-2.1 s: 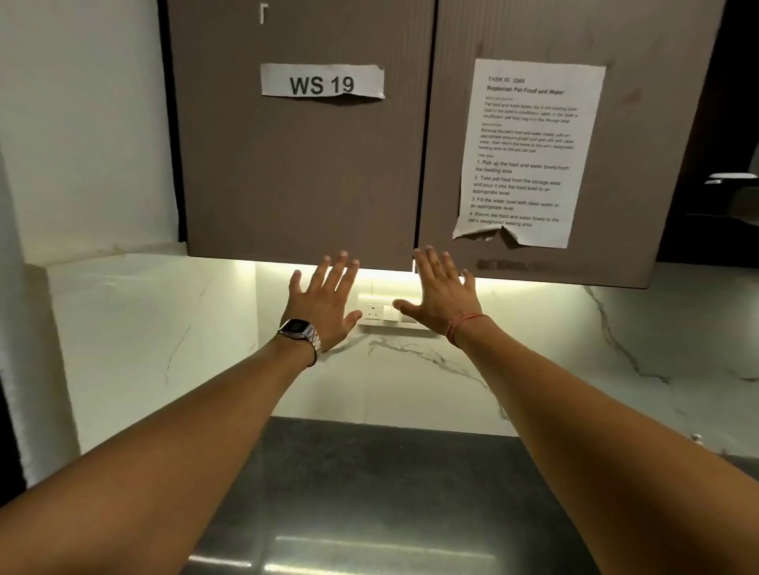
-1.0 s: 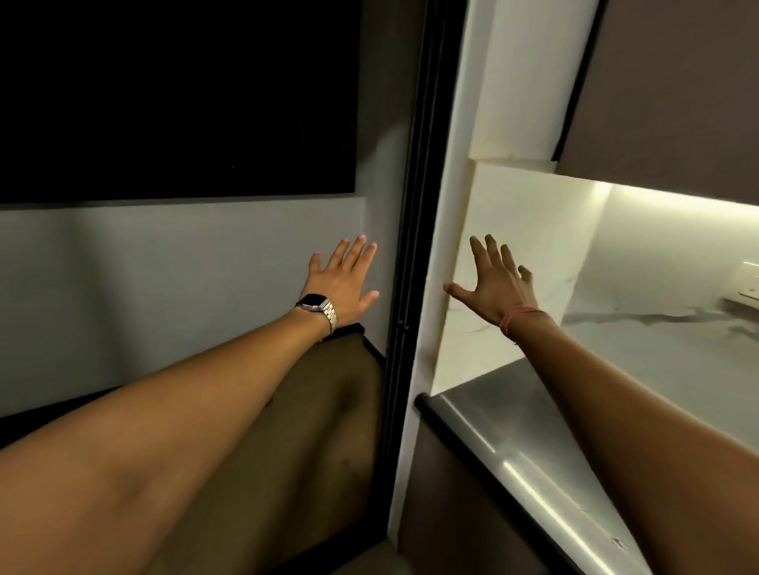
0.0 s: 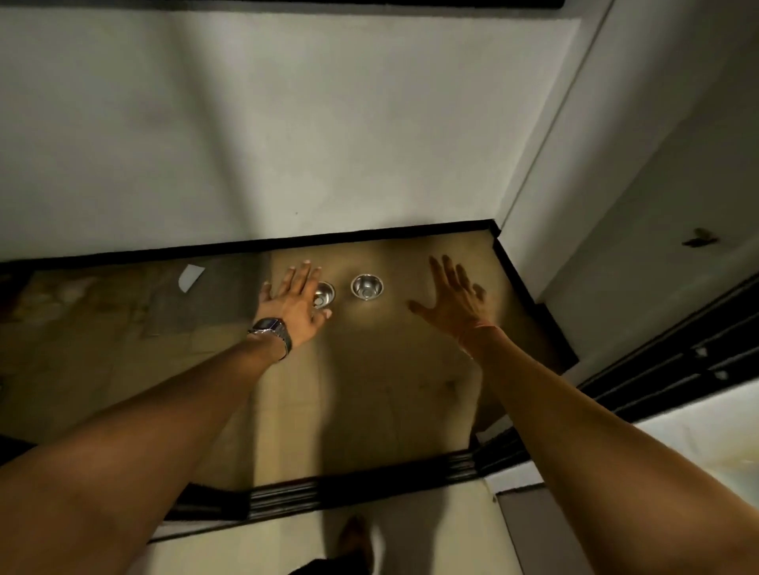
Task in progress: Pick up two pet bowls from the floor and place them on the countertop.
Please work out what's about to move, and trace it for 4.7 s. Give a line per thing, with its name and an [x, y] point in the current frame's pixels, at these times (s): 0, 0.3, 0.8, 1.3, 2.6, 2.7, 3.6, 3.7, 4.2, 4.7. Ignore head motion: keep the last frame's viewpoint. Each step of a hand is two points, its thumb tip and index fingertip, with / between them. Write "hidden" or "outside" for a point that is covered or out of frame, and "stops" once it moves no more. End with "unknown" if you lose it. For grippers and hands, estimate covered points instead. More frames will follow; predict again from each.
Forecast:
steel pet bowl with kibble: [323, 294] [323, 294] [323, 294] [323, 294] [323, 294] [323, 294] [322, 288] [322, 284] [322, 254] [314, 267]
empty steel pet bowl: [366, 287] [366, 287] [366, 287] [366, 287] [366, 287] [366, 287] [367, 277] [367, 275] [369, 246] [377, 249]
left hand: [324, 307]/[313, 265] [297, 292]/[285, 256] [301, 251]/[288, 225] [314, 229]/[303, 210] [322, 302]/[312, 306] [320, 304]/[310, 310] [320, 303]/[312, 307] [320, 298]/[311, 303] [320, 272]/[310, 279] [308, 285]/[297, 292]
right hand: [406, 300]/[433, 253] [379, 277]/[400, 238] [364, 238]/[379, 214] [360, 212]/[371, 196] [364, 288]/[372, 283] [372, 288]/[382, 288] [375, 280]/[379, 278] [377, 275]/[379, 273] [383, 244]/[384, 243] [394, 248]/[398, 245]

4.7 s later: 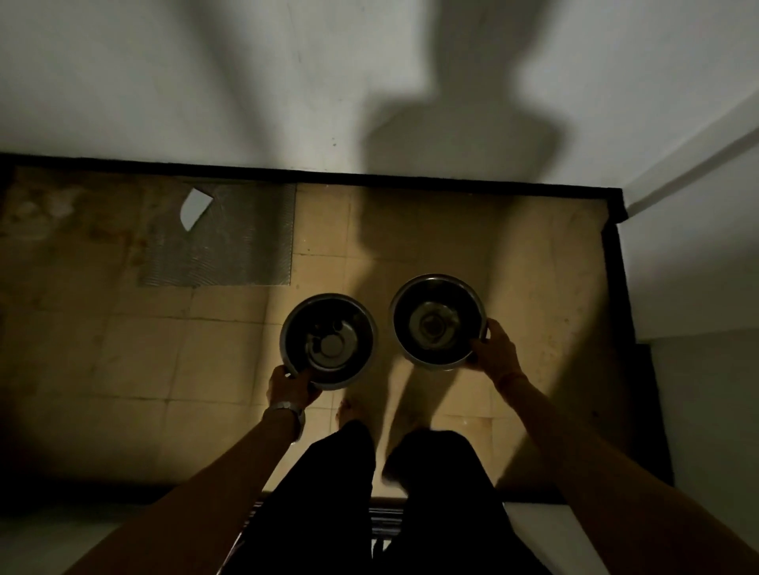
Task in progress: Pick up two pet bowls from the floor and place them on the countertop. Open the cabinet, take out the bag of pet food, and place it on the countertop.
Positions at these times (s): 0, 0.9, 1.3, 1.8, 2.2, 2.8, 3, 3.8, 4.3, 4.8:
steel pet bowl with kibble: [328, 341] outside outside hidden hidden hidden hidden hidden hidden hidden
empty steel pet bowl: [438, 321] outside outside hidden hidden hidden hidden hidden hidden hidden
left hand: [314, 372]/[299, 366] outside outside outside outside outside outside outside unknown
right hand: [467, 336]/[475, 322] outside outside outside unknown

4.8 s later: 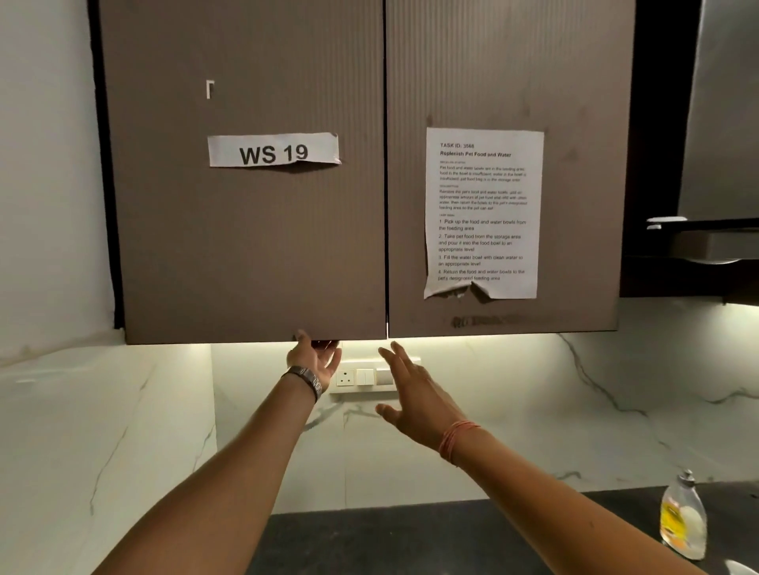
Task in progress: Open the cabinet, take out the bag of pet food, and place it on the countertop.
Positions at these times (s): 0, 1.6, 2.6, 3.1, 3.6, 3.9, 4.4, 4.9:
brown cabinet door labeled WS 19: [249, 160] outside [8, 213] stops
yellow pet food bag: hidden [218, 257] [218, 257] [221, 258] [224, 257] [229, 253] [248, 254] [263, 317]
left hand: [303, 328]/[328, 332] [67, 420]/[76, 391] [211, 286]/[200, 278] [228, 255]/[181, 253] [200, 252]/[199, 260] [193, 251]/[196, 259] [207, 254]/[212, 266] [203, 331]/[216, 346]
right hand: [374, 407]/[380, 345] [143, 454]/[163, 353] [249, 325]/[260, 308] [243, 319]/[254, 307] [243, 319]/[256, 302] [240, 307]/[265, 272] [227, 316]/[274, 270] [223, 409]/[284, 336]

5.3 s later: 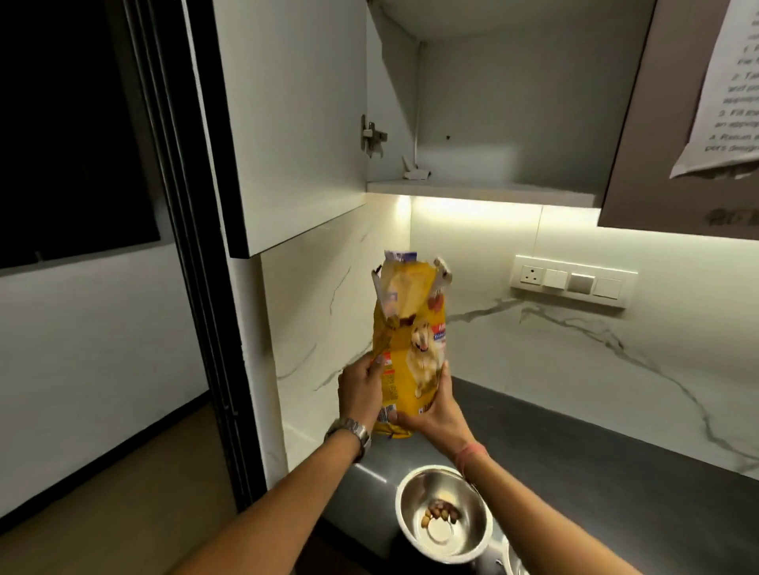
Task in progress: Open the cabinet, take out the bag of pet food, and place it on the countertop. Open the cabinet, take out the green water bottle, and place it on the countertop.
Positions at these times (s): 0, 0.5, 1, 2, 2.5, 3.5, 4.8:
brown cabinet door labeled WS 19: [296, 109] [296, 109] [296, 109] [296, 109] [409, 15] [461, 59] [493, 86]
brown cabinet door with task sheet: [694, 119] [694, 119] [694, 119] [694, 119] [694, 119] [694, 119] outside
yellow pet food bag: [409, 344] [374, 411] [364, 411] [362, 384] stops
left hand: [381, 357]/[390, 364] [352, 417]/[359, 415] [340, 416]/[349, 416] [313, 265]/[251, 244] [451, 284]/[429, 225] [524, 267]/[556, 213] [702, 213]/[679, 204]
right hand: [385, 418]/[435, 358] [349, 467]/[401, 414] [351, 438]/[385, 403] [376, 307]/[341, 237] [433, 248]/[424, 208] [564, 267]/[576, 224] [716, 252]/[668, 250]

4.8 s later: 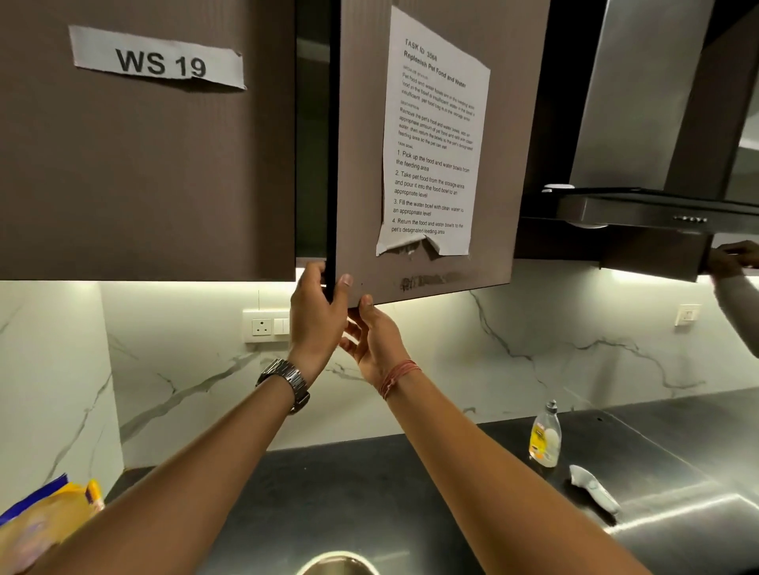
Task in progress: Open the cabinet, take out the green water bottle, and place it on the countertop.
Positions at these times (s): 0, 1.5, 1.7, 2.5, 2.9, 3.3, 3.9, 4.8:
brown cabinet door with task sheet: [433, 142] [619, 192] stops
green water bottle: hidden [458, 195] [458, 195] [453, 194] [471, 205] [469, 342] [456, 525] [459, 537]

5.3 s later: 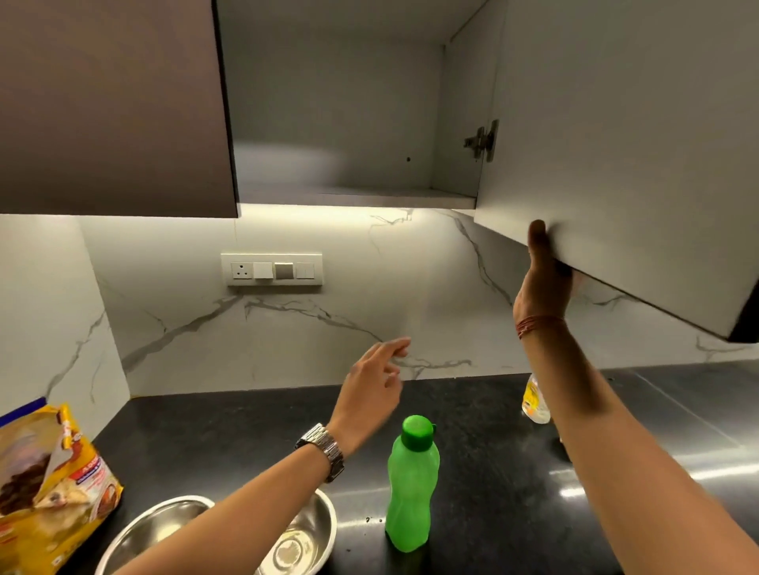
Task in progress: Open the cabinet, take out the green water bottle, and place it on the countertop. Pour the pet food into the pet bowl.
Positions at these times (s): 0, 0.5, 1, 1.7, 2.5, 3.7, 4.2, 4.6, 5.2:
brown cabinet door with task sheet: [623, 142] [402, 106] [383, 132] [383, 128] [337, 166] hidden hidden hidden hidden
yellow pet food bag: [50, 492] [50, 492] [50, 492] [50, 492] [50, 492] [46, 471] [59, 478] [44, 483] [29, 466]
left hand: [392, 375]/[409, 338] [333, 250]/[333, 236] [282, 220]/[295, 224] [282, 214]/[291, 225] [167, 461]/[167, 456] [15, 557]/[21, 538] outside outside outside
right hand: [529, 226]/[548, 218] [389, 252]/[428, 195] [376, 264]/[386, 197] [374, 264]/[376, 199] [257, 387]/[260, 333] outside/[42, 483] [42, 512]/[48, 490] [63, 478]/[45, 470] [49, 448]/[23, 447]

